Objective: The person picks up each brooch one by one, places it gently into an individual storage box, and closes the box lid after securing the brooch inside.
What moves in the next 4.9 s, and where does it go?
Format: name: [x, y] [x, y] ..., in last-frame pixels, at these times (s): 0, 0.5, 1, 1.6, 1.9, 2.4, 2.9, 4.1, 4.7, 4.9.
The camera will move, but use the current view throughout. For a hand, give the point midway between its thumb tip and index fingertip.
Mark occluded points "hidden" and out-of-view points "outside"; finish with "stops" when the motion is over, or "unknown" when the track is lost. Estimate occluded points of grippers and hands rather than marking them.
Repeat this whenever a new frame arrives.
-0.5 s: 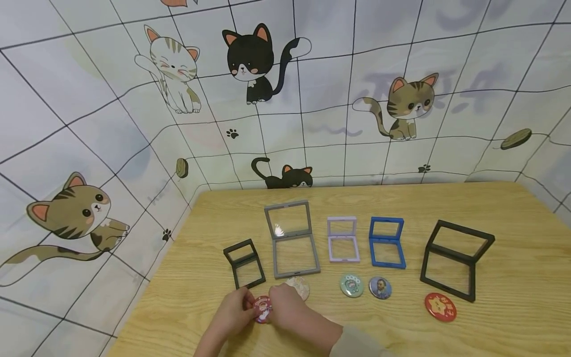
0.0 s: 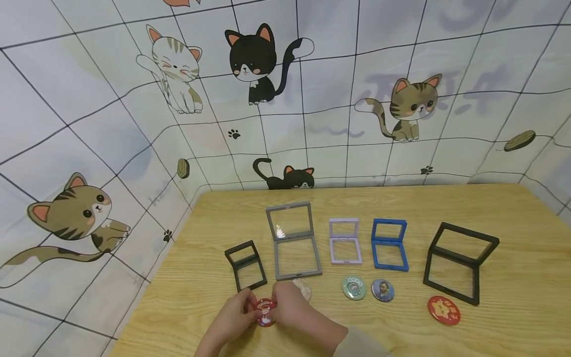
dark red round brooch with white figure: [265, 311] [261, 300] [255, 288] [250, 279] [249, 277] stops
left hand: [264, 311] [260, 298] [251, 288] [247, 281] [247, 279] stops
right hand: [275, 311] [271, 300] [264, 290] [260, 279] [260, 277] stops

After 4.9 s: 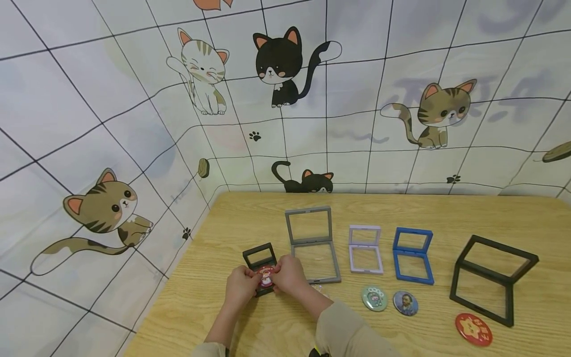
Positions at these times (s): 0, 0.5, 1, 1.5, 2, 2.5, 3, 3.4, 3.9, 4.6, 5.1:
left hand: [262, 278] [261, 279] [243, 261] [249, 251] [251, 257] [256, 265] [259, 271] [260, 272] [263, 275] stops
right hand: [277, 277] [277, 277] [286, 283] [288, 287] stops

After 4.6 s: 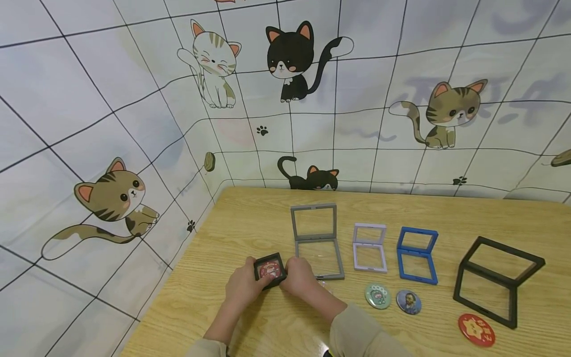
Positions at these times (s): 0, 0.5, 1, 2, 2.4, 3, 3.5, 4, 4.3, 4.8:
cream round brooch: hidden hidden hidden [319, 294] [318, 294] [316, 283] [314, 266] [314, 255] stops
left hand: [268, 271] [268, 273] [268, 273] [316, 299] [316, 302] [314, 282] [311, 264] [311, 254] stops
right hand: [290, 285] [291, 283] [292, 283] [336, 295] [331, 297] [329, 287] [326, 269] [326, 259] stops

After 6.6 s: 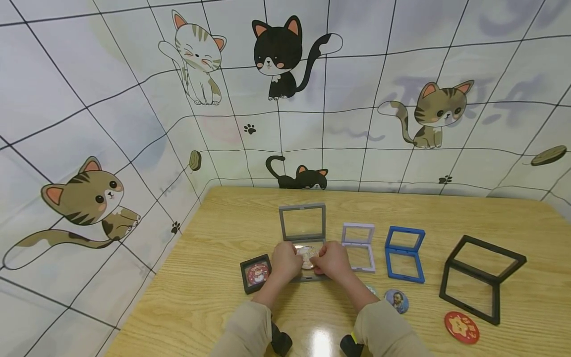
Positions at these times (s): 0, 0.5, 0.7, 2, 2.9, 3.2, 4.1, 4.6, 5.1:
large gray hinged display box: [305, 242] [305, 242] [305, 242] [307, 242] [308, 256] stops
left hand: [300, 258] [299, 259] [299, 260] [293, 214] [295, 234] [297, 247] [301, 264] [299, 261] [305, 265]
right hand: [318, 261] [318, 261] [319, 261] [328, 279] [329, 277] stops

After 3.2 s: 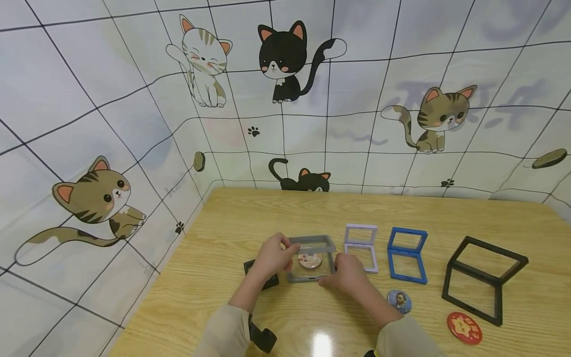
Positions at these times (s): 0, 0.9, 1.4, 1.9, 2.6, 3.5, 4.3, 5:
mint green round brooch: [374, 293] [374, 293] [374, 293] [374, 293] [374, 293] [374, 293] [370, 297] [370, 282]
left hand: [299, 248] [303, 266] [301, 262] [307, 267] [308, 271] [357, 296] [368, 303] [368, 282]
right hand: [331, 279] [334, 281] [334, 280] [334, 278] [335, 279] [385, 287] [383, 299] [382, 284]

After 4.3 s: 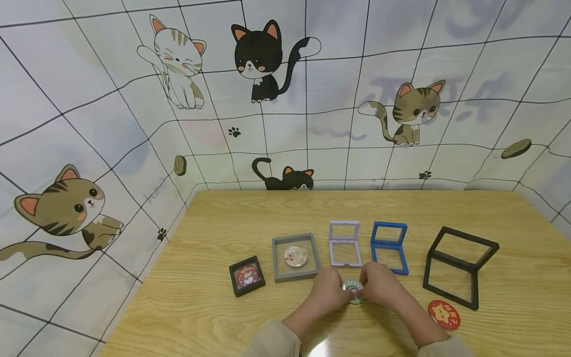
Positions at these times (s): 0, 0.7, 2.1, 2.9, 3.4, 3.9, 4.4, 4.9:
mint green round brooch: [352, 292] [352, 277] [348, 250] stops
left hand: [350, 298] [350, 277] [343, 249] [342, 251] [343, 249] [341, 251] [341, 252] [335, 241]
right hand: [364, 293] [363, 279] [357, 251] [355, 255] [356, 254] [355, 253] [355, 254] [359, 258]

